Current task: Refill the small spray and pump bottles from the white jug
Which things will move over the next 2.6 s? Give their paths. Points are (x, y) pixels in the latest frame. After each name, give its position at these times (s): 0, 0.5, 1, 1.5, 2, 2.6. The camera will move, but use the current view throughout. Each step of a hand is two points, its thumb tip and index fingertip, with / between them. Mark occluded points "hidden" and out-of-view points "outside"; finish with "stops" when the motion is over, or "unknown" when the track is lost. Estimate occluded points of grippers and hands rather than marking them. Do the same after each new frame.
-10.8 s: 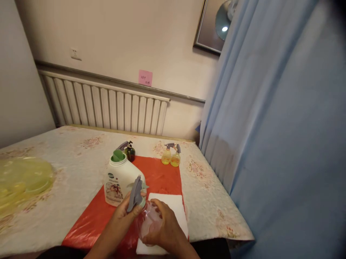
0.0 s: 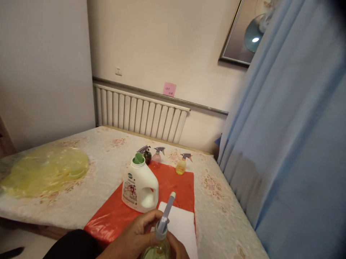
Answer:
grey trigger spray head: (165, 218) (156, 205) (152, 198) (150, 198) (155, 209) (142, 196)
left hand: (166, 237)/(167, 228) (160, 223)/(161, 214) (154, 211)/(157, 209) (152, 209)/(158, 205) (154, 223)/(161, 203) (144, 209)/(151, 197)

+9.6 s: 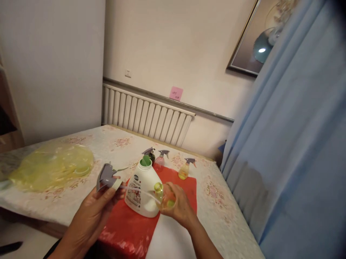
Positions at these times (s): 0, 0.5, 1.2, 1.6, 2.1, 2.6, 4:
yellow translucent bottle: (166, 197) (168, 213) (159, 218) (156, 223) (156, 224) (154, 229) (154, 241)
grey trigger spray head: (108, 178) (115, 177) (139, 189) (143, 192) (143, 192) (143, 192) (150, 202)
left hand: (116, 187)/(115, 179) (127, 184)/(124, 175) (146, 199)/(146, 188) (149, 202)/(149, 189) (148, 202)/(149, 187) (149, 202)/(149, 189) (153, 213)/(155, 197)
right hand: (162, 209)/(166, 184) (166, 221)/(168, 198) (154, 237)/(161, 200) (151, 247)/(159, 203) (150, 245)/(158, 206) (147, 250)/(156, 206) outside/(151, 220)

